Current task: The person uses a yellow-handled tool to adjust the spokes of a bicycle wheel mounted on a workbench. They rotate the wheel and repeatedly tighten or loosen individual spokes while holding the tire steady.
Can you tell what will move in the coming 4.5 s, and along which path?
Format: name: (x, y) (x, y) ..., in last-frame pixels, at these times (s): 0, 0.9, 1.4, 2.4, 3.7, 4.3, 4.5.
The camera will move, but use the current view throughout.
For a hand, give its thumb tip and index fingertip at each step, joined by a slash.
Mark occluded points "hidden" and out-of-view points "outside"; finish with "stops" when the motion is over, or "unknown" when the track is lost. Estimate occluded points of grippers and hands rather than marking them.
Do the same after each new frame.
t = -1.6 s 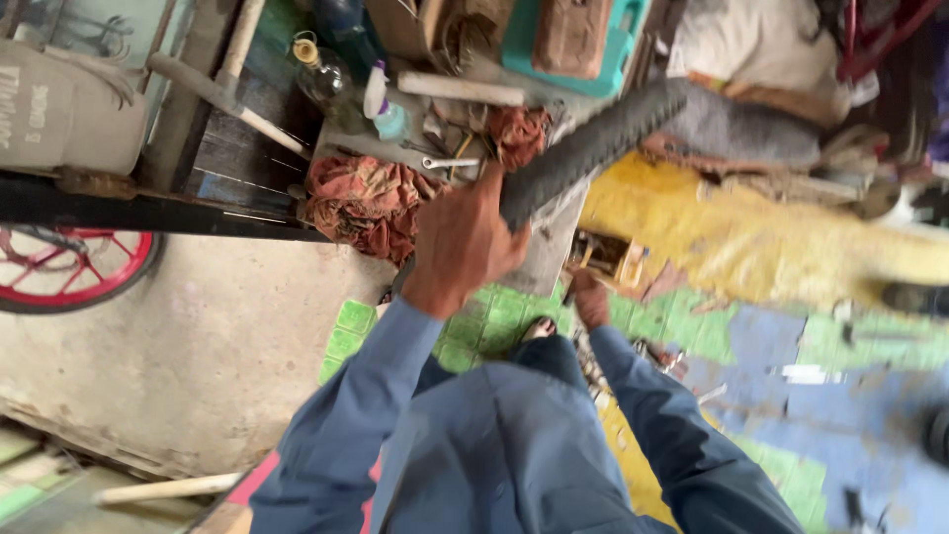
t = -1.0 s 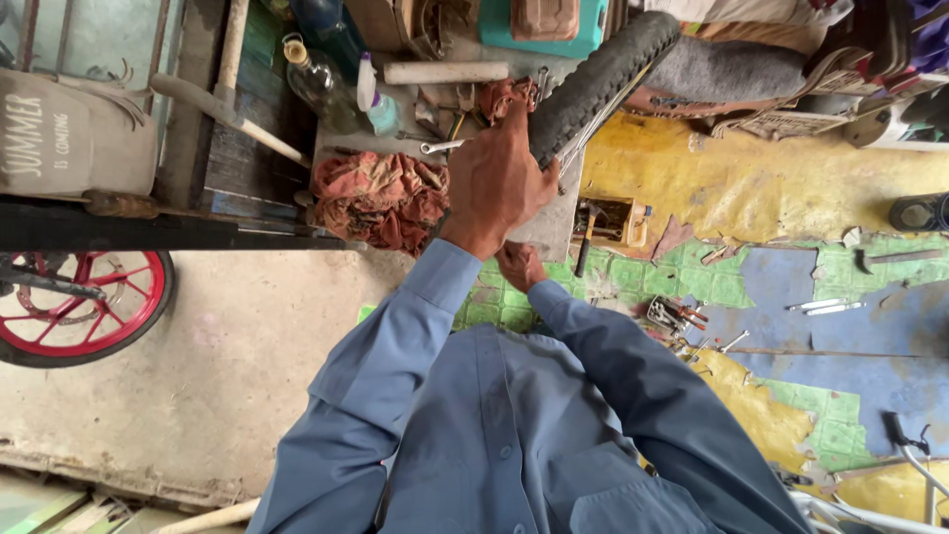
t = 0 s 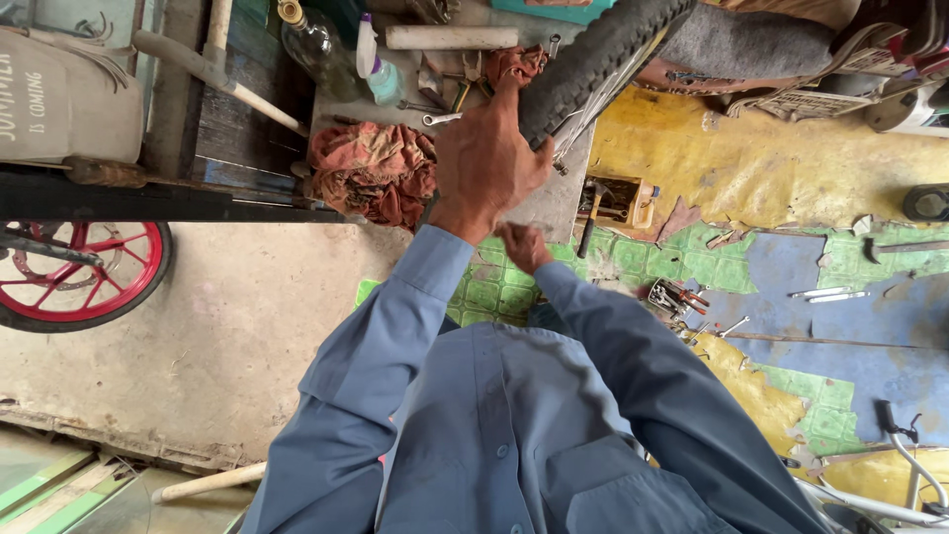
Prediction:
spoked bicycle wheel with black knobby tire: (564, 104) (542, 103) stops
left hand: (549, 137)/(514, 79) (527, 75)/(490, 47) (522, 72)/(487, 43) (519, 79)/(482, 48) (521, 78)/(487, 45) stops

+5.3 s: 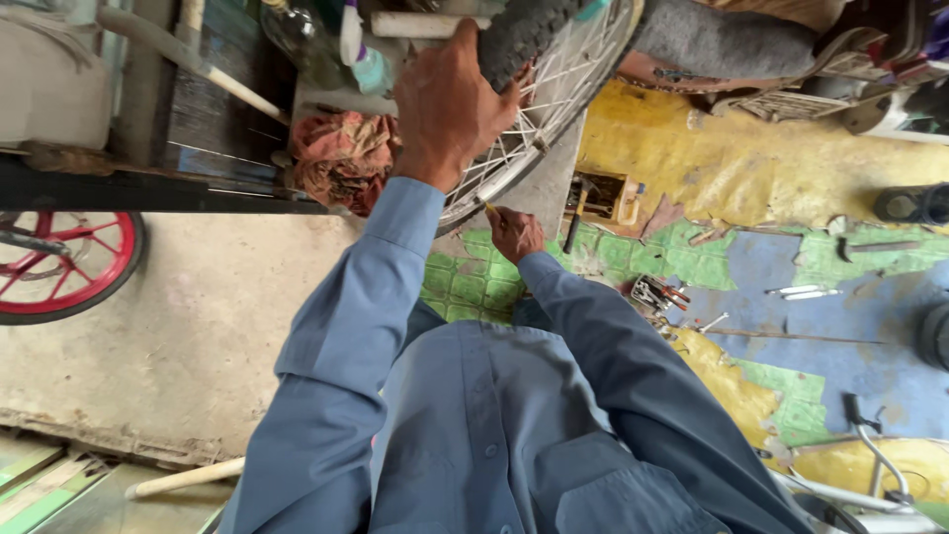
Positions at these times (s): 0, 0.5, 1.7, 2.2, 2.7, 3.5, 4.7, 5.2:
spoked bicycle wheel with black knobby tire: (531, 92) (537, 98) (535, 96) (538, 103) (538, 101) (541, 105) (555, 92) (550, 91)
left hand: (516, 77)/(474, 43) (521, 93)/(486, 61) (517, 90)/(475, 61) (521, 107)/(489, 53) (531, 116)/(489, 51) (545, 133)/(508, 84) (535, 106)/(510, 26) (539, 107)/(504, 29)
right hand: (485, 207)/(485, 206) (478, 199)/(490, 216) (484, 204)/(476, 231) (479, 203)/(471, 201) (475, 196)/(478, 204) (479, 205)/(481, 202) outside unknown

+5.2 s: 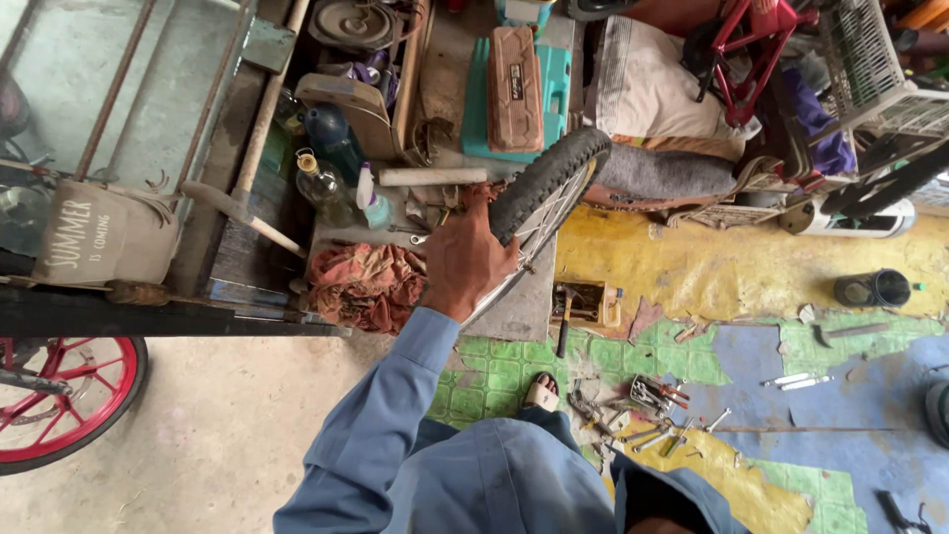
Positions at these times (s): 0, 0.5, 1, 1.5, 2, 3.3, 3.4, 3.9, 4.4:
yellow-handled tool: hidden hidden (508, 337) (480, 331) (482, 328) hidden hidden hidden hidden
left hand: (515, 237)/(483, 186) (519, 237)/(488, 186) (520, 235)/(490, 196) (510, 239)/(476, 192) (517, 250)/(485, 213) (529, 254)/(499, 230) (527, 251)/(497, 226) (529, 245)/(501, 216) (529, 246)/(498, 216)

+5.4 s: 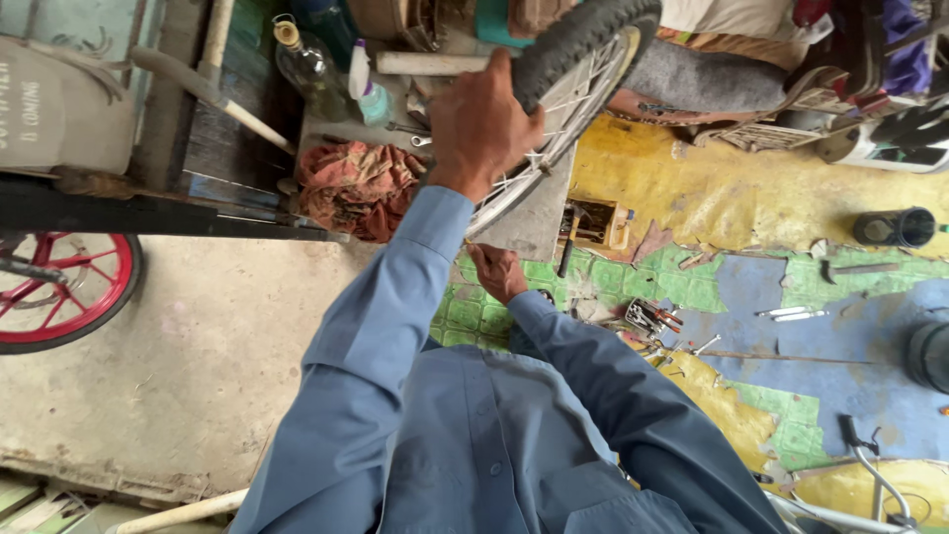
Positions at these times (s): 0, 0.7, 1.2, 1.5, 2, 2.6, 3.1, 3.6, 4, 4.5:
yellow-handled tool: (473, 252) (471, 256) (475, 273) (475, 276) (476, 276) (473, 278) (474, 274) (482, 277) (479, 284) (483, 275)
left hand: (535, 107)/(507, 72) (532, 97)/(499, 51) (535, 96)/(503, 56) (534, 98)/(501, 56) (534, 96)/(503, 61) (537, 100)/(501, 62) (533, 99)/(502, 59) (545, 136)/(515, 93) (551, 153)/(517, 117) (551, 152)/(519, 111)
right hand: (472, 240)/(472, 241) (471, 244)/(461, 268) (474, 246)/(466, 280) (472, 244)/(465, 279) (473, 246)/(466, 280) (471, 246)/(463, 280) (473, 244)/(466, 279) (477, 249)/(474, 284) (473, 255)/(472, 286) (470, 264)/(472, 283)

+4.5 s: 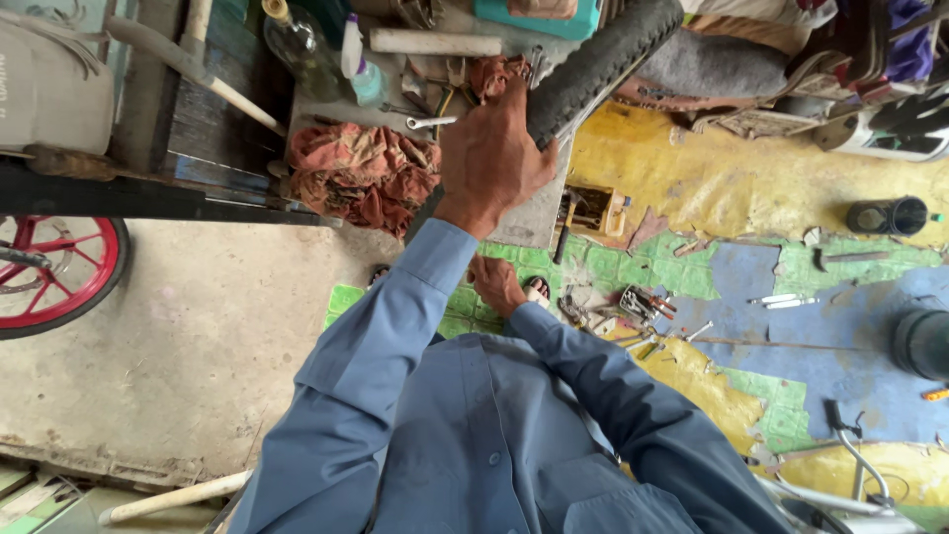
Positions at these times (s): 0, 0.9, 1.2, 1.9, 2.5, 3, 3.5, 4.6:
spoked bicycle wheel with black knobby tire: (546, 113) (529, 104) (537, 103) (536, 102) (541, 107) (544, 110) (545, 113) (536, 102)
yellow-handled tool: (480, 262) (488, 247) (493, 230) (491, 216) (498, 210) hidden hidden (500, 215)
left hand: (553, 137)/(521, 93) (515, 86)/(477, 52) (523, 92)/(485, 61) (524, 93)/(486, 61) (542, 111)/(508, 78) (550, 124)/(516, 73) (552, 124)/(518, 80) (524, 91)/(489, 62)
right hand: (467, 251)/(468, 270) (482, 229)/(486, 240) (489, 215)/(492, 225) (491, 202)/(491, 210) (487, 202)/(494, 212) (491, 205)/(495, 212) (490, 199)/(486, 213) (492, 202)/(489, 229)

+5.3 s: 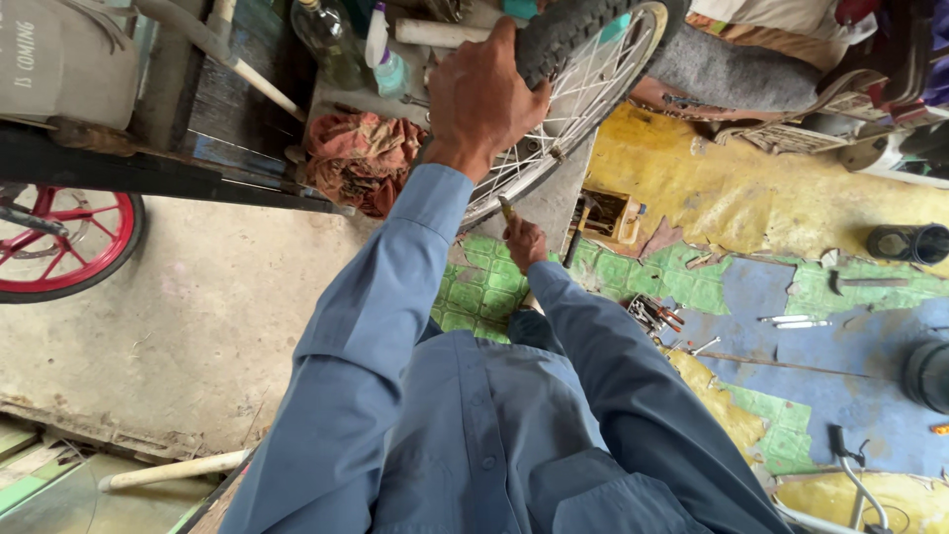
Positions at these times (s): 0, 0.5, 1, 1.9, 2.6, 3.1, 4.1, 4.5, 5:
left hand: (543, 78)/(511, 41) (546, 81)/(513, 43) (543, 81)/(507, 48) (544, 80)/(504, 49) (557, 102)/(523, 65) (567, 125)/(541, 63) (559, 123)/(524, 56) (558, 115)/(526, 65) (532, 80)/(499, 48)
right hand: (504, 200)/(495, 230) (503, 204)/(507, 209) (502, 209)/(507, 206) (498, 212)/(502, 209) (508, 197)/(504, 219) (502, 198)/(500, 206) stops

